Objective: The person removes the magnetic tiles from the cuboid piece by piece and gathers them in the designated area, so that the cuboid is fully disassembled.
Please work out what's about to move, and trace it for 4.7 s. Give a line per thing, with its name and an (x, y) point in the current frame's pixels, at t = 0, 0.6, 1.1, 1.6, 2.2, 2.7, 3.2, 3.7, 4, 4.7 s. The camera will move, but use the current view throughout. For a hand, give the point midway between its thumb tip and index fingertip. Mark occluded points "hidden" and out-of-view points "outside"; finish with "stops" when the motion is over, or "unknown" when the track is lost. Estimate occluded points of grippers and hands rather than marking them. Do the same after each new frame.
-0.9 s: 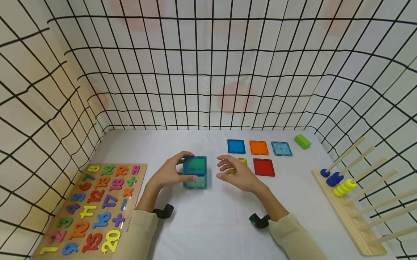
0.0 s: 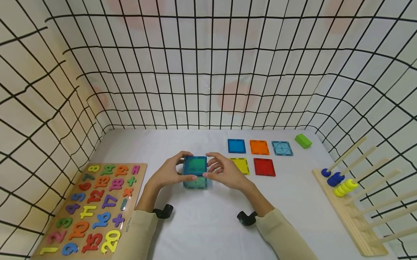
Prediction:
blue square magnetic tile: (195, 165) (195, 166) (196, 166) (196, 167) (203, 164) (228, 160) (260, 159) (287, 162) (291, 165) (289, 169)
right hand: (207, 164) (204, 166) (203, 166) (204, 167) (211, 164) (234, 159) (266, 158) (292, 160) (298, 161) (298, 166)

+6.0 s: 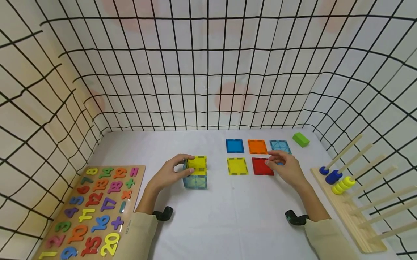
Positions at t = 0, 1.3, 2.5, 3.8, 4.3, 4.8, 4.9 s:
light blue translucent magnetic tile: (195, 182) (195, 182) (196, 180) (203, 177) (215, 178) (234, 179) (237, 180)
right hand: (269, 156) (208, 174) (196, 176) (205, 169) (220, 169) (240, 171) (243, 173)

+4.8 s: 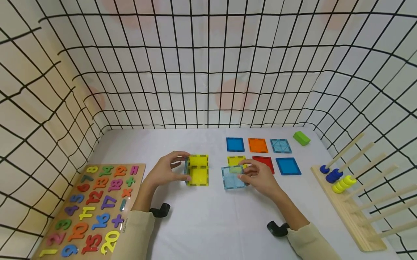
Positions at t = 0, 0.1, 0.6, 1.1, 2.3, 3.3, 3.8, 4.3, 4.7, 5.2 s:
light blue translucent magnetic tile: (234, 178) (237, 178) (241, 185) (240, 189) stops
right hand: (241, 170) (244, 172) (247, 178) (247, 183) (234, 165) (210, 158) (205, 157) (201, 157) (199, 157) (205, 154)

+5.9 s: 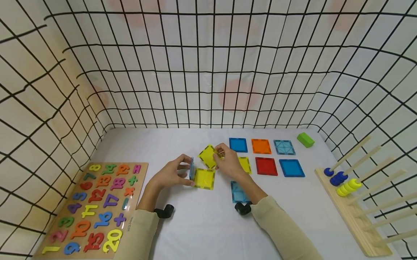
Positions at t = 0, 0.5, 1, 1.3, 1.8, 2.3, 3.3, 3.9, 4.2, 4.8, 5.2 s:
yellow square magnetic tile: (210, 157) (226, 162) (242, 168) (255, 174) (270, 184) (274, 189) (272, 191) stops
right hand: (216, 152) (232, 153) (250, 161) (262, 167) (277, 175) (279, 182) (278, 179) (257, 169) (240, 166) (216, 170) (211, 171)

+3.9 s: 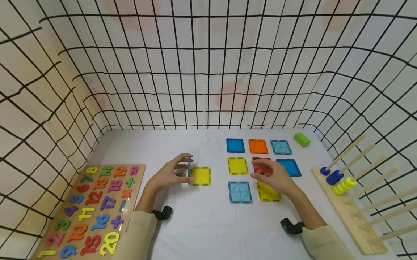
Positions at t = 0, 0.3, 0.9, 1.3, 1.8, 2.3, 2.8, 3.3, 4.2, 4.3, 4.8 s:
yellow square magnetic tile: (201, 176) (201, 176) (201, 176) (201, 176) (201, 176) (201, 176) (200, 178) (203, 178) (232, 171) (237, 171) (265, 175)
right hand: (254, 169) (237, 166) (214, 171) (208, 172) (204, 173) (201, 175) (202, 177) (204, 178) (232, 172) (238, 172) (266, 176)

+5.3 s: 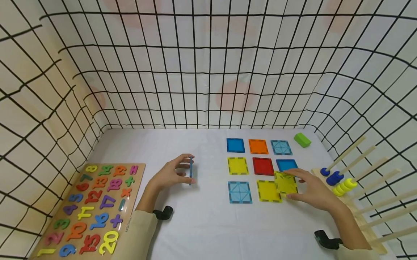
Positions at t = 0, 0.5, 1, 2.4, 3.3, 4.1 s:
yellow square magnetic tile: (286, 183) (294, 189) (297, 192) stops
light blue translucent magnetic tile: (191, 170) (191, 170) (191, 171) (228, 197) (243, 221) (245, 222)
left hand: (198, 169) (198, 169) (197, 170) (234, 196) (250, 221) (252, 223)
right hand: (286, 183) (293, 189) stops

